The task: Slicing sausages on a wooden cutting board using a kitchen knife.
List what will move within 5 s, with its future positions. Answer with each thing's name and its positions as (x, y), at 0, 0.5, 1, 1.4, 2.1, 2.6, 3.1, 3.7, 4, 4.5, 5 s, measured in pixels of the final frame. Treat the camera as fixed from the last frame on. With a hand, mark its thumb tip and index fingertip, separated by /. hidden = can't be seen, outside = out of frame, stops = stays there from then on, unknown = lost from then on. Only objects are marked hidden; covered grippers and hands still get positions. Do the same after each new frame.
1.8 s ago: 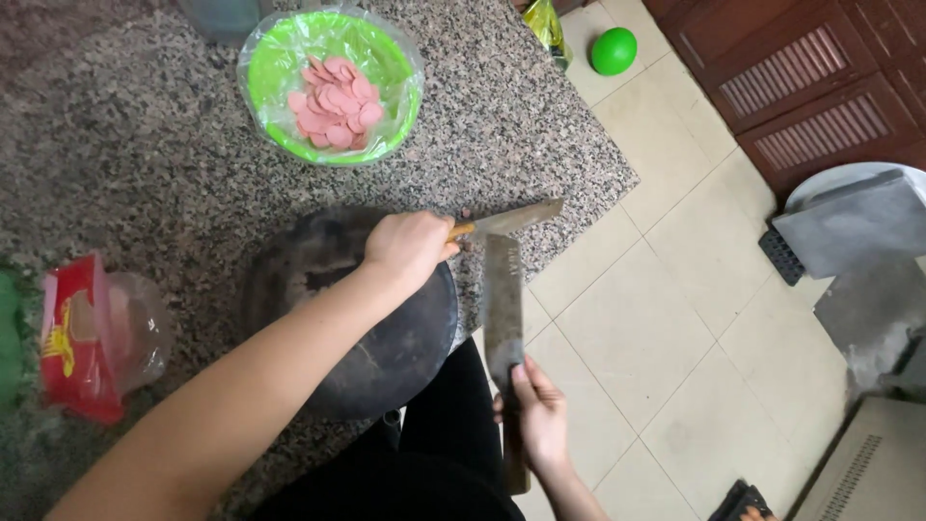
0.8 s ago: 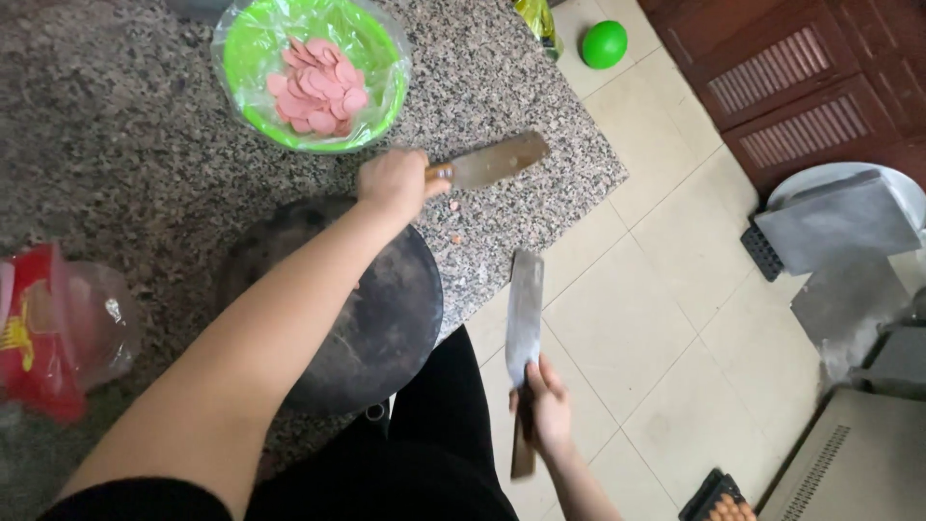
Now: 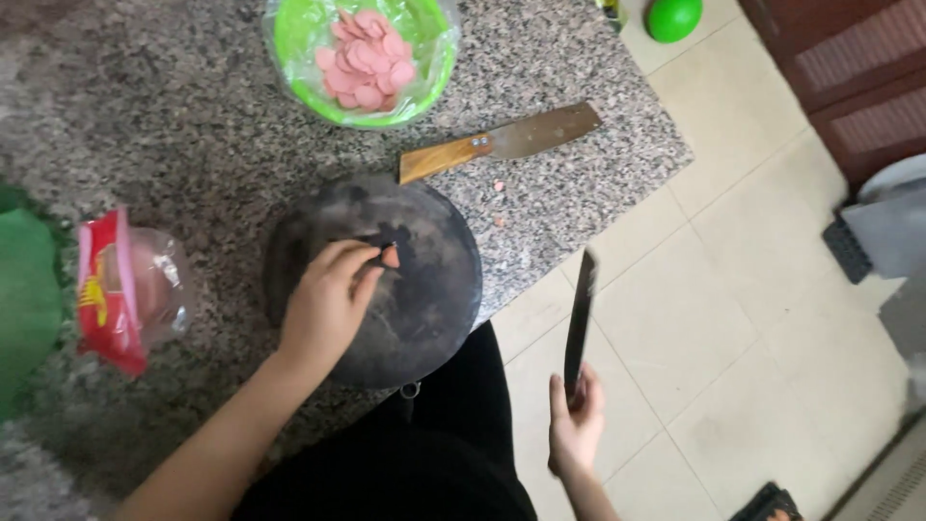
long dark rectangular knife: (577, 340) (405, 279) (394, 287) (399, 300) (400, 302) (388, 283) (389, 279) (400, 302) (396, 295) (373, 259) (402, 306)
short sausage stub: (391, 256) (384, 267) stops
left hand: (374, 277)/(372, 254) (381, 275)/(382, 272) (375, 278)/(375, 284) (381, 278)/(378, 281) (378, 277)/(373, 286) (377, 272)/(378, 285) (376, 280)/(375, 286) (377, 278)/(373, 286) (378, 274)/(376, 287) (376, 280)/(376, 281) (376, 288)/(380, 288)
right hand: (555, 383)/(571, 363) (429, 334)/(418, 302) (429, 350)/(415, 306) (438, 367)/(420, 322) (433, 358)/(416, 316) (420, 339)/(406, 300) (422, 333)/(406, 299) (429, 359)/(416, 318) (427, 351)/(413, 312) (405, 313)/(390, 279) (435, 363)/(420, 323)

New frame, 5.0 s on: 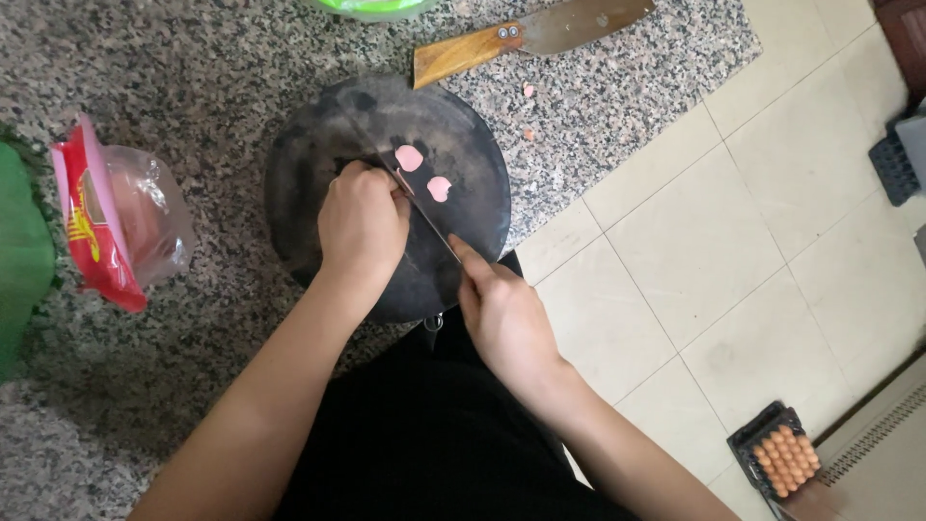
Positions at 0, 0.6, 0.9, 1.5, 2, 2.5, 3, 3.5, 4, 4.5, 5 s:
long dark rectangular knife: (430, 223) (425, 218) (419, 207) (391, 170) (428, 220) (421, 211) (403, 186) (422, 199) (429, 226) (419, 212) (398, 176)
right hand: (468, 285)/(450, 242) (464, 285)/(448, 240) (460, 274)/(442, 232) (434, 235)/(415, 195) (464, 281)/(443, 238) (458, 277)/(438, 235) (443, 255)/(423, 217) (452, 257)/(432, 221) (463, 287)/(442, 245) (453, 278)/(432, 238) (431, 243)/(414, 208)

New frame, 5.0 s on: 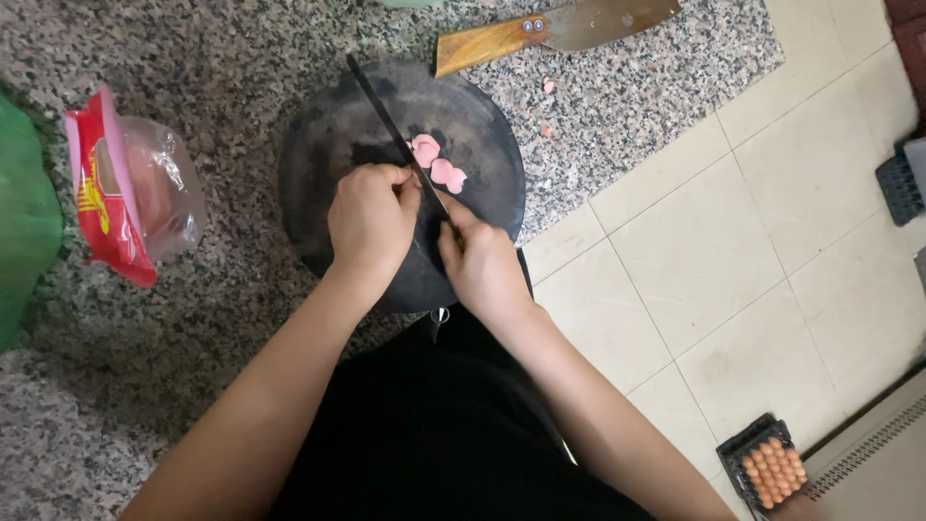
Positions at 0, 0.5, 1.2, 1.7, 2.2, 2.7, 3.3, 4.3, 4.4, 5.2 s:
long dark rectangular knife: (415, 165) (444, 213) (432, 201) (422, 177) (477, 193) (464, 215) (455, 205) (441, 214) (444, 219) (483, 172)
left hand: (410, 188)/(408, 177) (409, 184)/(407, 179) (408, 187)/(407, 181) (410, 186)/(407, 179) (409, 182)/(409, 176) (412, 178)/(405, 180) (409, 177)/(403, 179) (425, 194)/(397, 181) (414, 183)/(400, 181) (275, 125)/(242, 122)
right hand: (443, 234)/(428, 198) (466, 274)/(450, 239) (459, 267)/(443, 232) (446, 240)/(430, 206) (488, 241)/(474, 236) (482, 256)/(477, 258) (481, 251)/(477, 247) (464, 271)/(457, 232) (467, 272)/(458, 233) (502, 225)/(490, 213)

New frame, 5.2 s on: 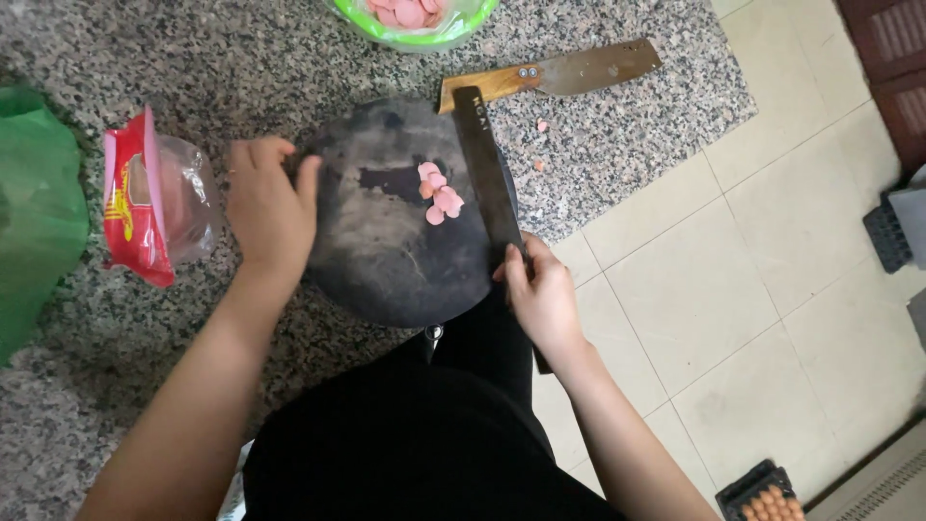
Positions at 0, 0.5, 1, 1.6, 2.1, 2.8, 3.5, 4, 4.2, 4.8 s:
long dark rectangular knife: (496, 205) (482, 209) (483, 199) (487, 192) (467, 185) (477, 181) (464, 186) (487, 183) (478, 180) (476, 175)
small bunch of pink sausage slices: (438, 194) (429, 202) (443, 219) (416, 113) outside hidden hidden hidden hidden hidden
red and clear sausage package: (156, 197) (156, 197) (156, 197) (156, 197) (156, 197) (156, 197) (156, 197) (156, 197) (156, 197) (189, 201)
left hand: (313, 157)/(285, 153) (455, 241)/(426, 169) (454, 234)/(454, 218) (442, 211)/(443, 205) outside (453, 44)/(451, 24) (554, 455)/(528, 424) outside (180, 284)/(202, 263) (185, 227)/(181, 216)
right hand: (513, 254)/(502, 243) (496, 252)/(509, 255) (493, 248)/(508, 245) (496, 240)/(513, 237) (481, 230)/(495, 236) (484, 218)/(500, 230) (470, 228)/(487, 238) (491, 222)/(507, 244) (474, 222)/(495, 239) (476, 215)/(491, 238)

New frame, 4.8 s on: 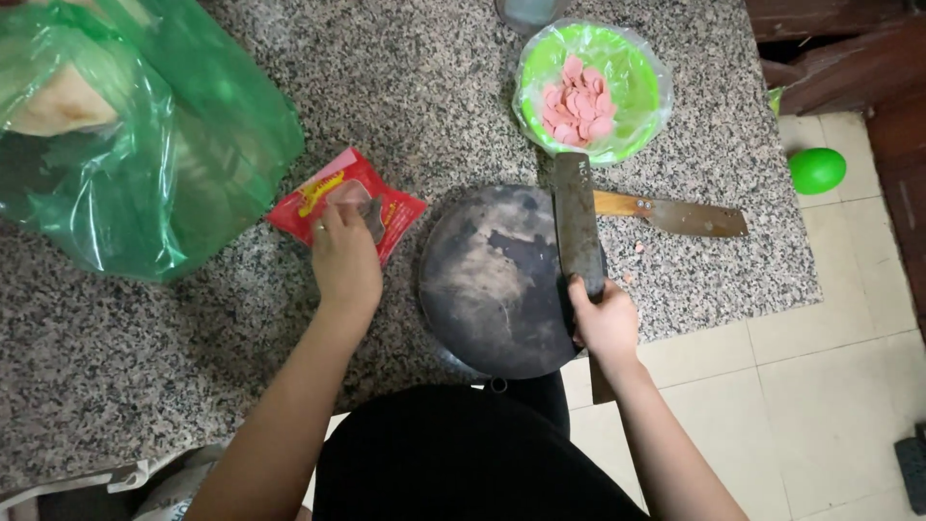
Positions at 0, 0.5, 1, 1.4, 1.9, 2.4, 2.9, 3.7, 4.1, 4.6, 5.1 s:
long dark rectangular knife: (582, 253) (580, 253) (584, 250) (570, 249) (576, 246) (578, 268) (574, 284) (567, 272) (560, 267) (563, 264) (591, 276)
red and clear sausage package: (347, 207) (328, 213) (324, 210) (343, 220) (348, 214) stops
whole pink sausage: hidden hidden hidden (323, 193) (520, 245) (526, 243) (521, 245) (506, 247) (510, 249) (523, 251) (522, 252)
left hand: (354, 218)/(350, 211) (317, 213)/(313, 213) (328, 241)/(313, 218) (334, 207)/(317, 188) (502, 258)/(497, 227) (533, 256)/(541, 245) (542, 257)/(537, 253) (541, 256)/(526, 258) (543, 254)/(526, 262) (541, 261)/(544, 261) (550, 258)/(540, 258)
right hand: (573, 284)/(578, 308) (572, 282)/(577, 306) (577, 280)/(578, 303) (568, 282)/(572, 300) (568, 282)/(571, 292) (575, 318)/(578, 288) (578, 335)/(574, 310) (571, 330)/(570, 298) (562, 323)/(561, 292) (564, 319)/(562, 292) (581, 320)/(585, 288)

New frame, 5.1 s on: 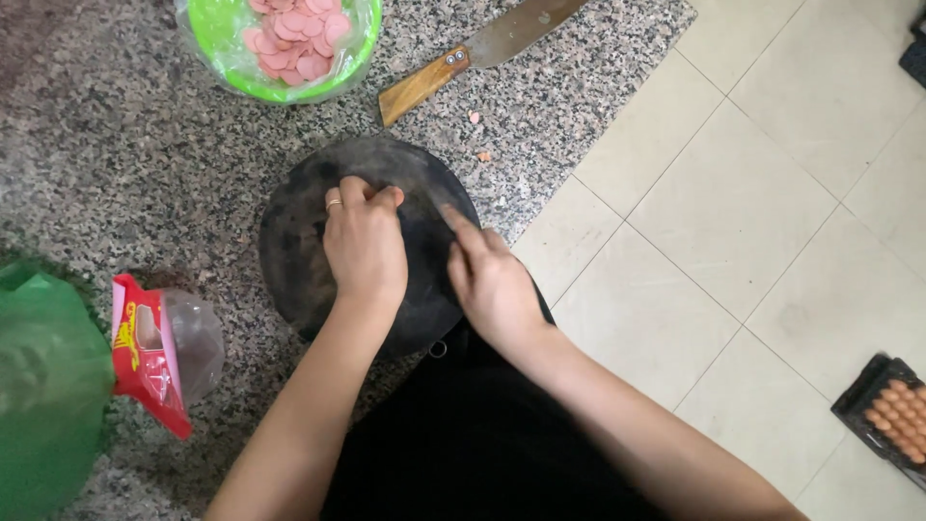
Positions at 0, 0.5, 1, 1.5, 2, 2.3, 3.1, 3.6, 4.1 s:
long dark rectangular knife: (435, 200) (424, 230) (418, 219) (426, 230) (424, 227) (410, 211) (402, 204) (428, 236) (407, 206)
right hand: (455, 255)/(442, 213) (465, 292)/(448, 251) (459, 277)/(443, 238) (466, 286)/(451, 249) (464, 284)/(451, 247) (447, 265)/(434, 228) (440, 257)/(426, 218) (476, 298)/(459, 262) (448, 261)/(433, 224)

